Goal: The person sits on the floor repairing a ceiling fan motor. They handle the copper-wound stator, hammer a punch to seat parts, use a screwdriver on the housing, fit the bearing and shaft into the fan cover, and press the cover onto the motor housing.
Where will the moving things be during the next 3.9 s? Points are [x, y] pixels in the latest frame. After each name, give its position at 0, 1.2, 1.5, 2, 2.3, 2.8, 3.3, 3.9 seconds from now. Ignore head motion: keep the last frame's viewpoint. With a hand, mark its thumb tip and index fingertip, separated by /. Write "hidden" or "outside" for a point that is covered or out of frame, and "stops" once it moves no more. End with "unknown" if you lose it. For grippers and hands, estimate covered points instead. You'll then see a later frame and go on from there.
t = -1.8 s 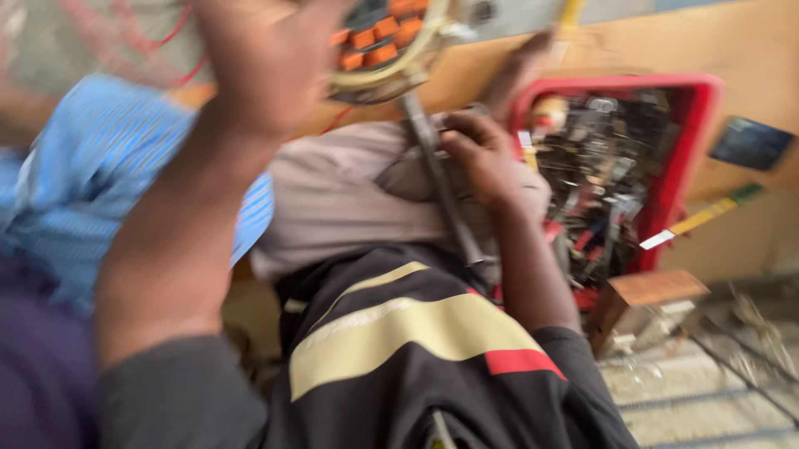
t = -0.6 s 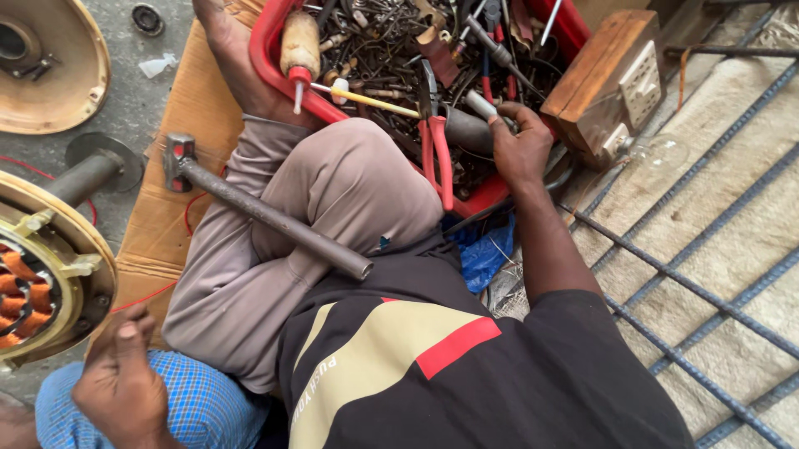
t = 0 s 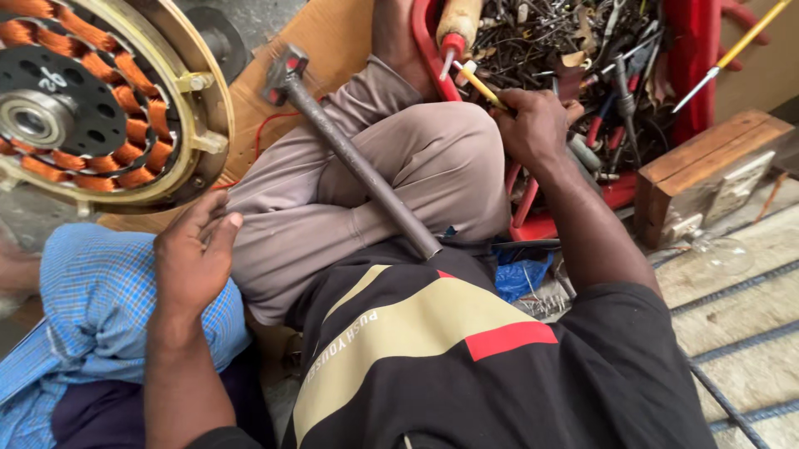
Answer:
copper-wound stator in round housing: [69, 106] outside outside outside outside outside [67, 88] [123, 84]
grey flanged metal pipe: [215, 44] outside outside outside hidden hidden hidden hidden
left hand: [237, 218]/[224, 193] [36, 181]/[35, 121] outside outside outside outside [65, 127]/[46, 63] [125, 137]/[97, 90]
right hand: [490, 116]/[496, 100] [169, 72]/[143, 17] outside outside [148, 4]/outside [159, 50]/[146, 12] outside outside

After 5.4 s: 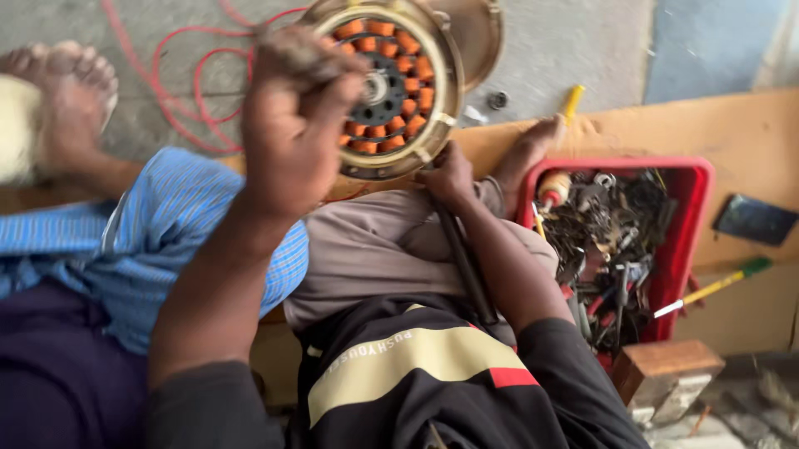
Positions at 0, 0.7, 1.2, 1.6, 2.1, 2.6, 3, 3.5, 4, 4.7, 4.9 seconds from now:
steel-handled hammer: [458, 247] [425, 230] [505, 226] [577, 204] [581, 131] [556, 59] [543, 60] [700, 191] [643, 193] [520, 93] outside
dark steel punch rod: [306, 60] [293, 79] [359, 60] [370, 46] [385, 49] [409, 34] [413, 33] [403, 37] [394, 41] [407, 37] [425, 33]
left hand: [351, 80]/[327, 70] [331, 93]/[319, 73] [382, 75]/[374, 78] [392, 58]/[380, 59] [399, 61]/[396, 54] [416, 52]/[412, 29] [421, 51]/[421, 29] [406, 27]/[398, 25] [415, 51]/[413, 44] [415, 58]/[408, 46] [422, 56]/[427, 27]
right hand: [406, 168]/[430, 138] [405, 171]/[428, 139] [505, 157]/[491, 157] [595, 186]/[573, 168] [564, 197]/[608, 114] [516, 116]/[539, 64] [525, 123]/[540, 72] [678, 135]/[659, 135] [598, 154]/[600, 129] [480, 134]/[497, 134] [694, 126]/[672, 89]

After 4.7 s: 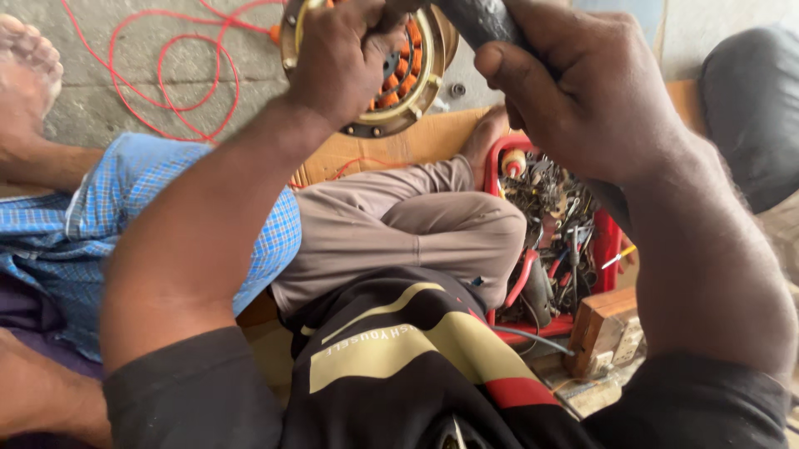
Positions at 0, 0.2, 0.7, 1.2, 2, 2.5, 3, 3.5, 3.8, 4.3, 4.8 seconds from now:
steel-handled hammer: [506, 44] [760, 181] [629, 91] [611, 147] [437, 30] [650, 55] [612, 155] [587, 155] [580, 131] [542, 128] [548, 84]
dark steel punch rod: [393, 12] [408, 10] outside [384, 1] [407, 8] [421, 12] outside outside [399, 5] [413, 15] [424, 20]
left hand: [399, 33]/[394, 19] [404, 32]/[411, 3] [416, 14]/[410, 2] [398, 21]/[395, 11] [357, 48]/[362, 41] [419, 33]/[418, 3] outside [407, 23]/[398, 11] [407, 31]/[404, 20] [415, 34]/[414, 17] outside
right hand: [489, 62]/[498, 67] outside [676, 120]/[617, 80] [626, 134]/[599, 132] [475, 129]/[493, 64] outside [634, 152]/[600, 132] [607, 128]/[578, 136] [589, 92]/[555, 80] [503, 61]/[488, 77] [520, 101]/[515, 74]

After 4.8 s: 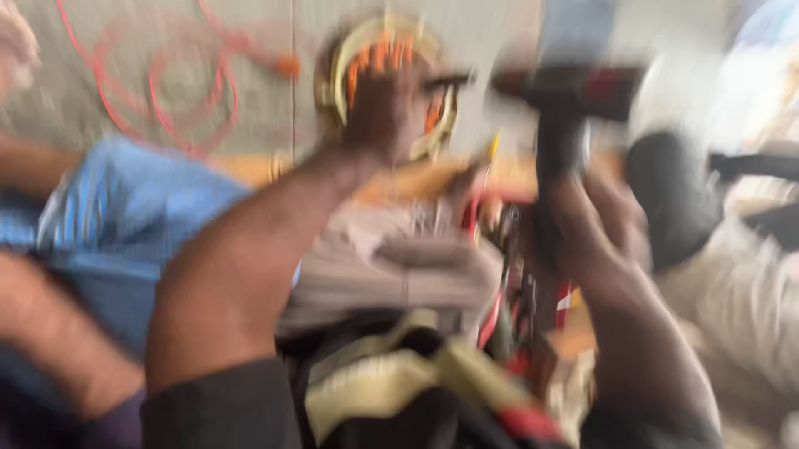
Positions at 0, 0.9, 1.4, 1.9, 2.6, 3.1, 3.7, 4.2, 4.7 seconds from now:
steel-handled hammer: [564, 156] [585, 213] [568, 194] [578, 194] [593, 212] [612, 202] [546, 180] [537, 183] [598, 194]
dark steel punch rod: [443, 81] [416, 57] hidden hidden [412, 61] [407, 69] [410, 67] [413, 65] hidden
left hand: [461, 59]/[466, 29] [419, 77]/[424, 68] [421, 58]/[409, 58] unknown
right hand: [548, 168]/[531, 142] [608, 206]/[570, 192] [575, 146]/[577, 81] [578, 136]/[590, 62] [593, 99]/[582, 67] [637, 154]/[615, 132] [539, 162]/[547, 97] [526, 59]/[500, 45] [623, 147]/[580, 129]

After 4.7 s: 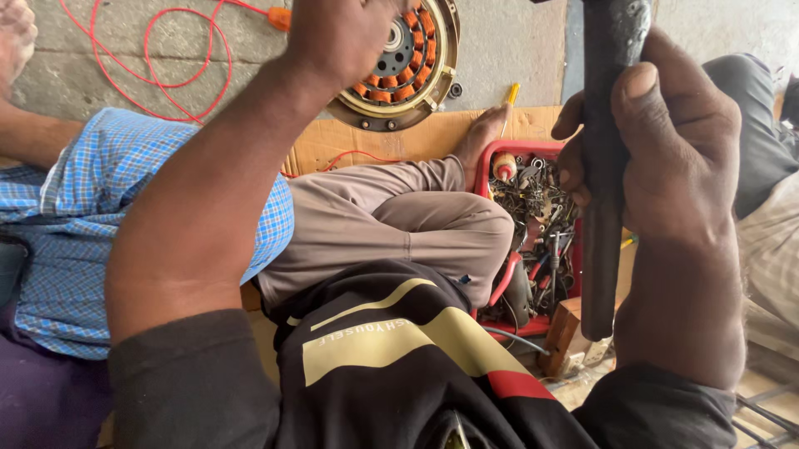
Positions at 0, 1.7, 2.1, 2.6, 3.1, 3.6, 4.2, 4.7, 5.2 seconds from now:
steel-handled hammer: [605, 137] [541, 115] [693, 165] [630, 122] [636, 139] [618, 128] [598, 113] [541, 114] [619, 149]
dark steel punch rod: hidden hidden [431, 1] outside outside outside outside outside outside
right hand: [633, 76]/[589, 59] [542, 37]/outside outside [687, 64]/[643, 50] [684, 83]/[655, 45] [643, 64]/[632, 14] [623, 82]/[606, 76] [546, 61]/[537, 6] [642, 136]/[624, 100]

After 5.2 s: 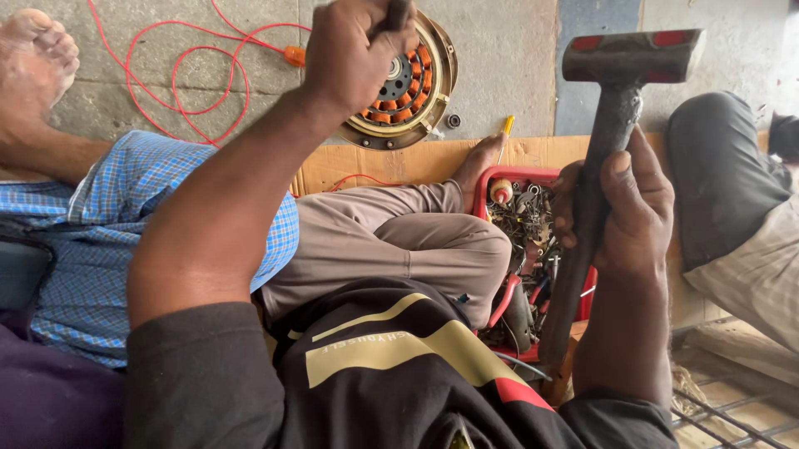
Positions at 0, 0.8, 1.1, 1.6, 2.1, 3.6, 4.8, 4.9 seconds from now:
steel-handled hammer: [602, 168] [581, 147] [549, 133] [659, 142] [617, 135] [517, 124] [446, 229] [432, 222]
dark steel punch rod: [396, 15] [414, 40] [415, 40] [431, 44] [399, 38] [410, 37] [335, 35] [366, 49]
left hand: [410, 30]/[408, 28] [418, 67]/[416, 46] [418, 66]/[419, 40] [426, 70]/[430, 43] [419, 62]/[414, 51] [417, 64]/[406, 52] [364, 64]/[351, 48] [385, 88]/[365, 62]
right hand: [621, 156]/[603, 126] [594, 136]/[582, 91] [535, 115]/[558, 42] [761, 71]/outside [648, 145]/[634, 89] [489, 110]/[508, 38] [418, 199]/[424, 158] [405, 193]/[413, 152]

